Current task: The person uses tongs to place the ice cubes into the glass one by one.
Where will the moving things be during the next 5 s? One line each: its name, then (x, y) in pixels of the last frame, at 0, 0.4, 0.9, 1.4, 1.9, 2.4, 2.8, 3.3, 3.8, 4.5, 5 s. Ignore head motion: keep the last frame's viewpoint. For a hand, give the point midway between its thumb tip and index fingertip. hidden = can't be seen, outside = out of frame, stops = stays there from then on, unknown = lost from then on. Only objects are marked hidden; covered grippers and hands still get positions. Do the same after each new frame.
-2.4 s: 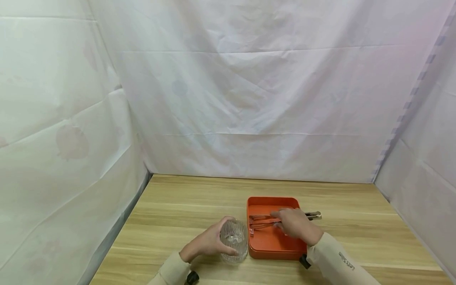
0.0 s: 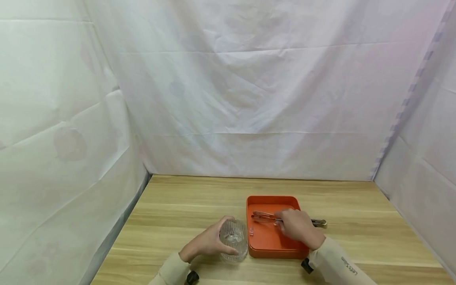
metal tongs: (289, 219) (288, 220) (290, 218) (292, 215) (292, 213) (289, 213) (285, 215) (275, 218) (271, 219) (272, 222) (279, 221)
clear ice cube: (255, 217) (255, 216) (256, 211) (257, 204) (255, 201) (249, 201) (242, 203) (233, 208) (230, 211) hidden hidden
right hand: (277, 225) (277, 226) (280, 224) (278, 216) (278, 213) (274, 213) (268, 217) (259, 219) (256, 224) (256, 222) (264, 221)

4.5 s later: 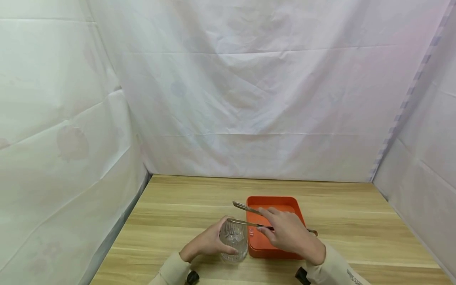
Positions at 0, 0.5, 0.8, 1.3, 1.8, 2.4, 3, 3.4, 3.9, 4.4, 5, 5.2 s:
metal tongs: (273, 222) (279, 221) (289, 220) (295, 222) (288, 224) (285, 225) (286, 223) (289, 217) (292, 212) (293, 209) (291, 207) (289, 208)
clear ice cube: (252, 232) (252, 232) (252, 232) (252, 232) (252, 232) (250, 229) (250, 226) (253, 217) (255, 211) (254, 206) (250, 205) (248, 206)
right hand: (257, 223) (264, 221) (273, 220) (281, 224) (275, 229) (273, 230) (273, 228) (277, 222) (278, 216) (279, 213) (276, 212) (274, 212)

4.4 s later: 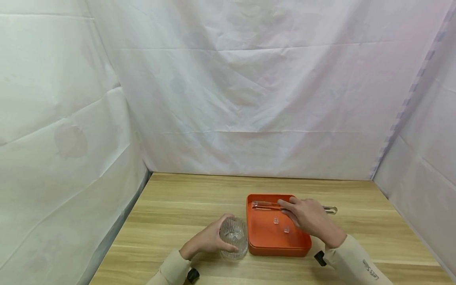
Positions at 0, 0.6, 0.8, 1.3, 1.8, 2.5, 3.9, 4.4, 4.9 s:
metal tongs: (294, 207) (291, 206) (289, 207) (283, 209) (275, 213) (273, 214) (300, 213) (307, 220) (309, 225)
clear ice cube: (254, 204) (251, 204) (248, 205) (241, 207) (233, 214) (228, 224) hidden hidden hidden
right hand: (279, 211) (276, 210) (274, 211) (269, 213) (262, 219) (260, 220) (286, 214) (292, 222) (294, 227)

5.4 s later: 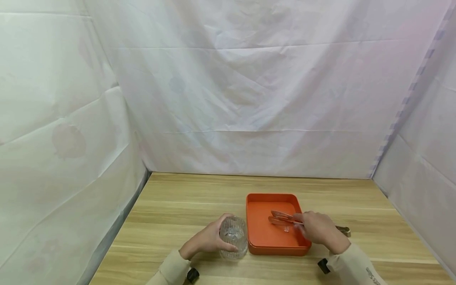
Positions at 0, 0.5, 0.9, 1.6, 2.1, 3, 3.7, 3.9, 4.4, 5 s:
metal tongs: (309, 223) (309, 223) (309, 223) (310, 223) (308, 219) (303, 216) (299, 215) (297, 214) (293, 215) (281, 218)
clear ice cube: (275, 219) (276, 219) (276, 218) (276, 217) (272, 208) (265, 202) (259, 200) (258, 200) (252, 202) (239, 207)
right hand: (294, 226) (294, 226) (295, 227) (296, 224) (294, 219) (287, 216) (283, 214) (282, 214) (276, 214) (264, 218)

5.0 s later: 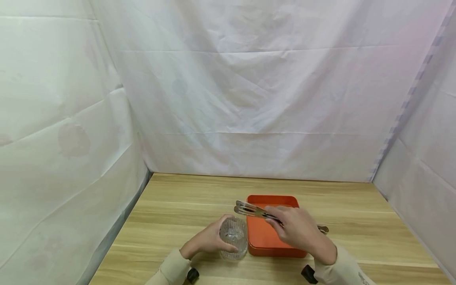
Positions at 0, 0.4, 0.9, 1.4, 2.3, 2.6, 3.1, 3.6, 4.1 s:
metal tongs: (281, 219) (275, 220) (273, 222) (275, 221) (292, 221) (306, 220) (320, 225) (325, 233) (322, 237)
right hand: (264, 219) (259, 222) (257, 224) (259, 222) (275, 220) (289, 218) (303, 228) (307, 236) (307, 241)

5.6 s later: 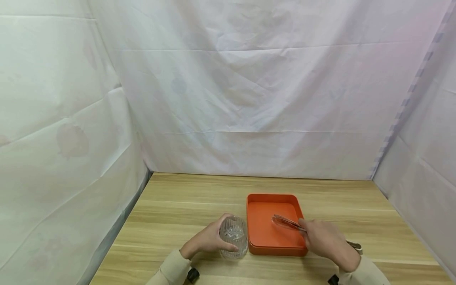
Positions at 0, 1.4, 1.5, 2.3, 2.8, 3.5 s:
metal tongs: (316, 233) (311, 216) (311, 215) (305, 209) (295, 209) (296, 212)
clear ice cube: (275, 220) (269, 196) (268, 194) (261, 186) (211, 197) (136, 215)
right hand: (303, 236) (299, 218) (299, 217) (291, 210) (281, 211) (284, 215)

